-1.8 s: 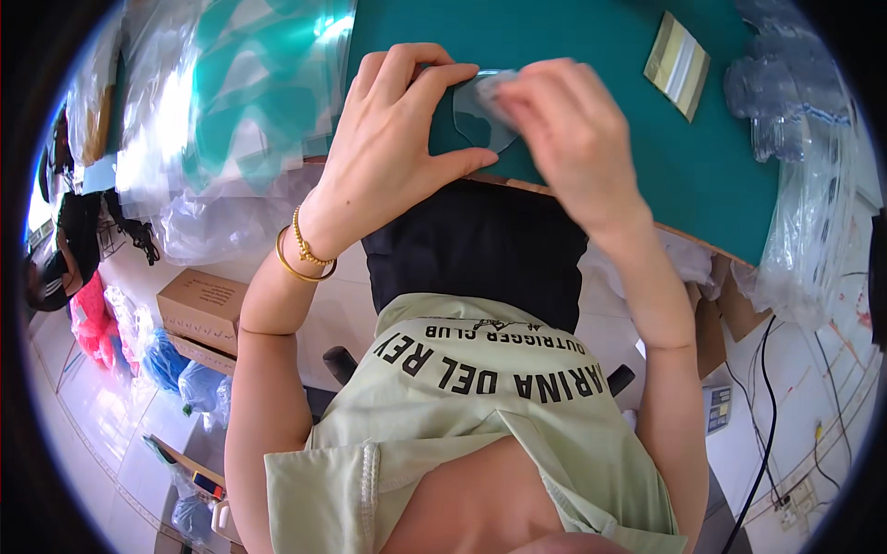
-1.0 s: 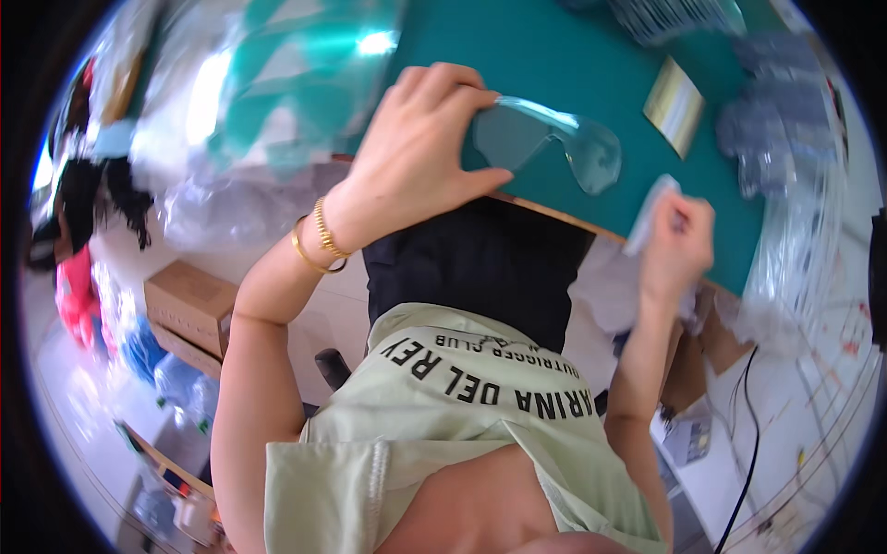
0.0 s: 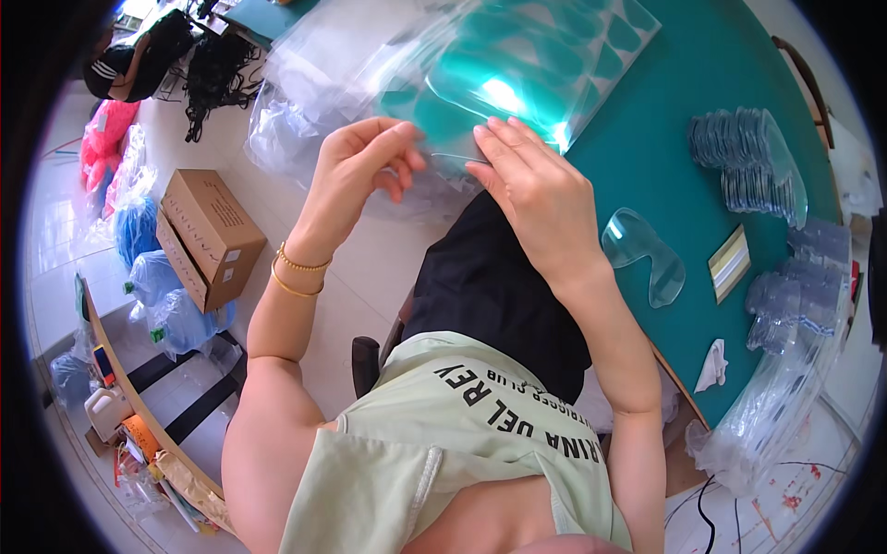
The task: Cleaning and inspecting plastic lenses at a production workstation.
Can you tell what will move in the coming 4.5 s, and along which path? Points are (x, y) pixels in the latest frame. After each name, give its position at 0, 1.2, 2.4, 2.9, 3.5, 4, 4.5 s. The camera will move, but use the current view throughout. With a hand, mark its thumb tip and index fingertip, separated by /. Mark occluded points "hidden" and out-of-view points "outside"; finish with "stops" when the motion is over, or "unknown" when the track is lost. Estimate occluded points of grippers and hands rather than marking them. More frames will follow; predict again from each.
yellow striped squeegee card: (729, 263) (729, 263) (729, 263) (729, 263) (729, 263) (731, 263) (698, 307)
lens-shaped teal protective film: (464, 118) (641, 239) (645, 252) stops
left hand: (402, 122)/(418, 145) (593, 257)/(590, 231) (608, 228)/(615, 195) unknown
right hand: (475, 168)/(485, 132) (603, 297)/(634, 283) (679, 294)/(672, 302) unknown

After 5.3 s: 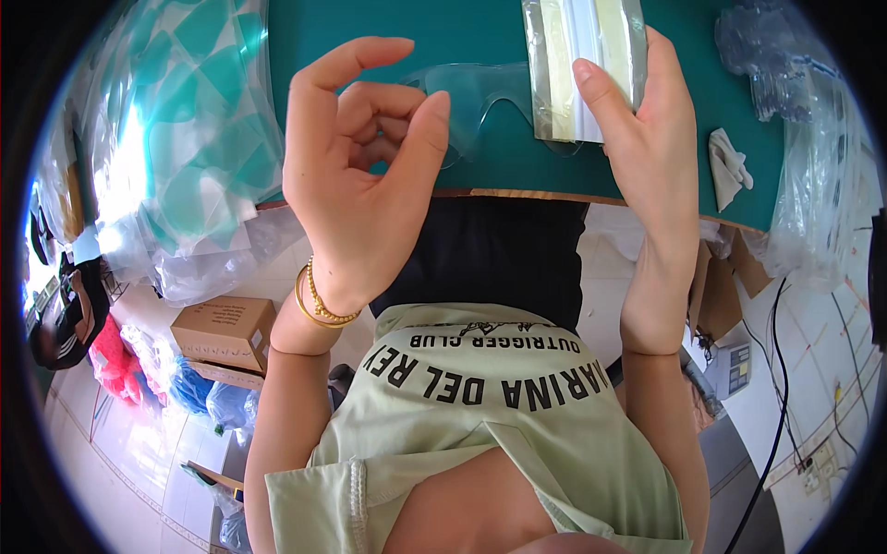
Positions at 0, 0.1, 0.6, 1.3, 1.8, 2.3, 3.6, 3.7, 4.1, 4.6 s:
white wiping cloth: (728, 166) (728, 166) (728, 166) (728, 166) (728, 166) (728, 166) (428, 113) (494, 73) (503, 92) (433, 92)
yellow striped squeegee card: (583, 66) (581, 65) (525, 44) (448, 87) (658, 34) stops
clear goggle lens: (492, 94) (492, 94) (492, 94) (492, 94) (519, 95) hidden hidden hidden hidden hidden
clear goggle lens: hidden hidden hidden hidden hidden (757, 42) (442, 130) (468, 102) (465, 99) (474, 111)
lens-shaped teal protective film: (478, 94) (477, 98) (449, 108) (401, 128) (517, 95) hidden hidden hidden hidden hidden
left hand: (433, 107)/(393, 55) (437, 108)/(378, 49) (398, 134)/(363, 81) (386, 140)/(365, 91) (464, 128)/(458, 70) unknown
right hand: (582, 57)/(603, 26) (579, 59)/(600, 27) (527, 28)/outside (453, 101)/(478, 44) (726, 49)/(719, 41) (806, 77)/(805, 53) (469, 103)/(465, 94) (504, 77)/(507, 69) (510, 66)/(526, 68) (460, 86)/(483, 89)

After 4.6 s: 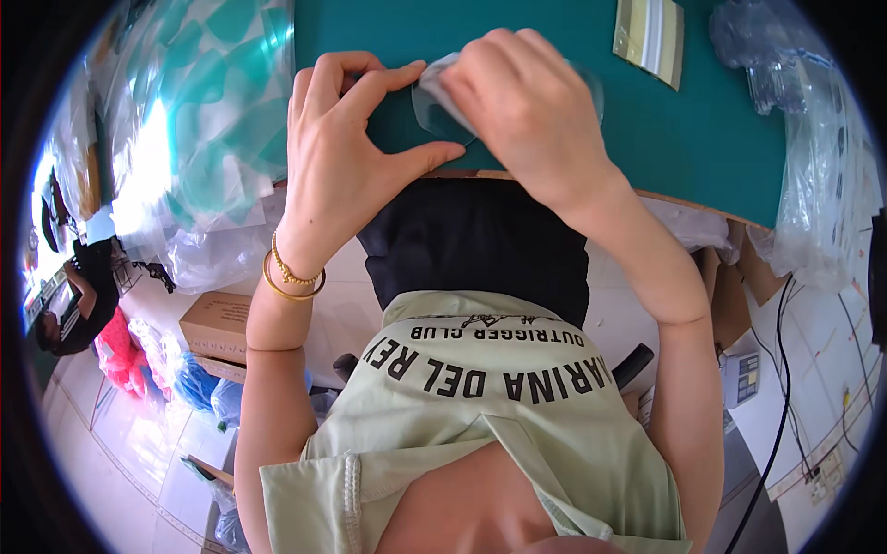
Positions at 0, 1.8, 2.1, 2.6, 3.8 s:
white wiping cloth: (439, 83) (729, 174) stops
clear goggle lens: (478, 104) (507, 87) stops
lens-shaped teal protective film: hidden (180, 117) outside (483, 159) (509, 88)
clear backing sheet with teal films: (205, 111) (238, 117) (234, 128) (214, 120) (214, 120)
left hand: (435, 145)/(417, 72) (189, 186)/(181, 168) (165, 198)/(107, 210) (390, 195)/(377, 171) (430, 100)/(409, 63)
right hand: (464, 80)/(484, 81) (180, 40)/(181, 36) unknown

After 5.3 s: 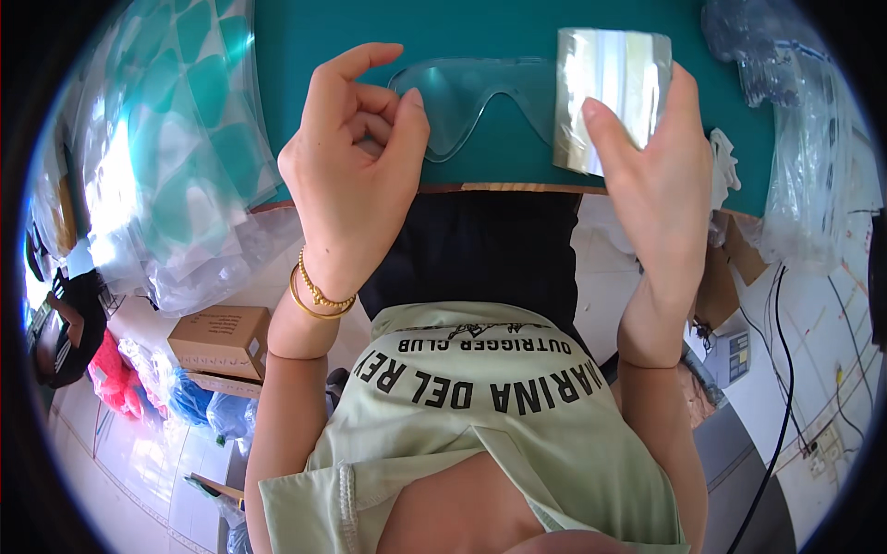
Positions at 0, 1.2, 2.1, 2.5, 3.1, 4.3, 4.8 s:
white wiping cloth: (723, 166) (723, 166) (723, 166) (723, 166) (704, 168) (646, 170) hidden
yellow striped squeegee card: (613, 101) (501, 70) (647, 39) stops
clear goggle lens: (492, 89) (492, 89) (567, 102) hidden hidden hidden hidden
clear goggle lens: hidden hidden (753, 38) (729, 50) (499, 92) stops
lens-shaped teal protective film: (489, 91) (429, 113) (571, 103) hidden hidden hidden hidden
clear backing sheet with teal films: (180, 138) (180, 138) (180, 138) (180, 138) (180, 138) (180, 138) (202, 120)
left hand: (413, 103)/(393, 62) (398, 116)/(357, 57) (503, 59)/(514, 41) unknown
right hand: (597, 109)/(645, 70) (497, 72)/(528, 32) (785, 66)/(787, 49) (743, 80)/(748, 53) (719, 147)/(719, 132) (670, 149)/(675, 155) outside

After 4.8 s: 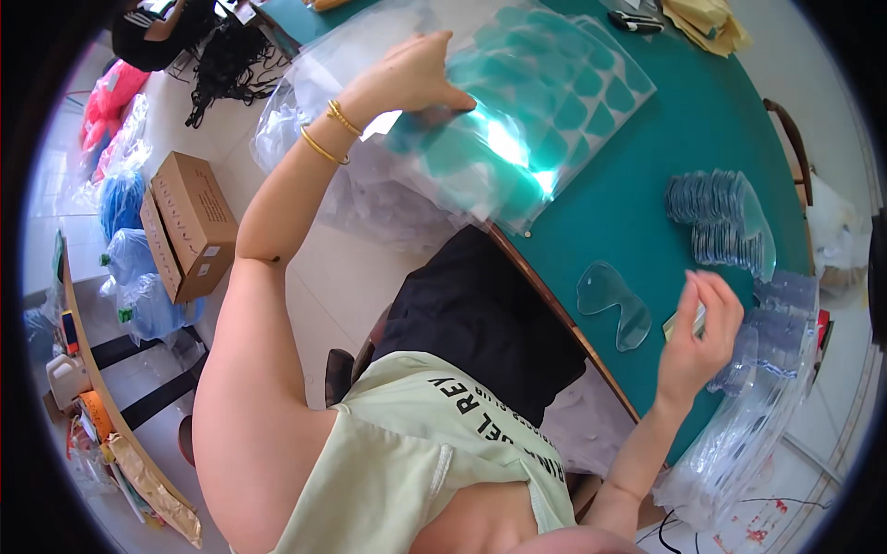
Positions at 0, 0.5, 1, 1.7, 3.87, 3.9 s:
lens-shaped teal protective film: hidden (483, 93) (674, 109) (631, 326) (619, 300) (619, 300)
clear backing sheet with teal films: (485, 125) (471, 126) (496, 139) (488, 114) stops
left hand: (471, 95)/(445, 39) (483, 80)/(481, 40) (456, 56)/(453, 24) (607, 304)/(606, 291) (589, 272)/(603, 246) (590, 272)/(603, 246)
right hand: (692, 287)/(694, 279) (498, 73)/(504, 63) (715, 92)/(724, 91) (662, 363)/(657, 364) (696, 331)/(700, 346) (691, 329)/(699, 343)

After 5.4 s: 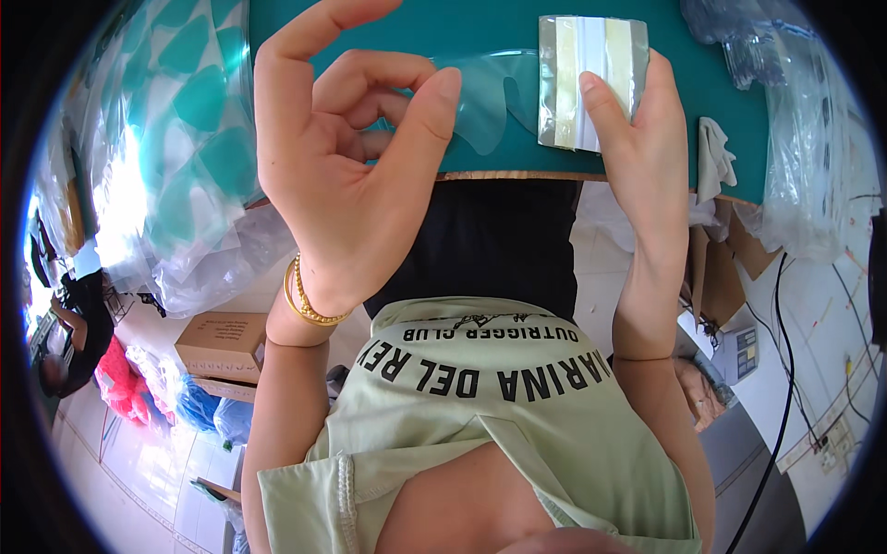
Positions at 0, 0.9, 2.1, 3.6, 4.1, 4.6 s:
white wiping cloth: (714, 158) (714, 158) (714, 158) (440, 81) (586, 119) (699, 198)
yellow striped squeegee card: (592, 83) (507, 35) (643, 22) stops
clear goggle lens: hidden hidden (725, 15) (438, 100) (480, 73) (488, 75)
lens-shaped teal protective film: (485, 94) (433, 106) hidden hidden hidden hidden
clear backing sheet with teal films: (177, 132) (177, 132) (177, 132) (177, 132) (177, 132) (204, 115)
left hand: (442, 83)/(371, 8) (384, 124)/(345, 72) unknown
right hand: (584, 77)/(611, 57) (486, 29)/outside (773, 42)/(773, 19) (463, 74)/(465, 65) (608, 90)/(617, 94) (707, 22)/(700, 5)

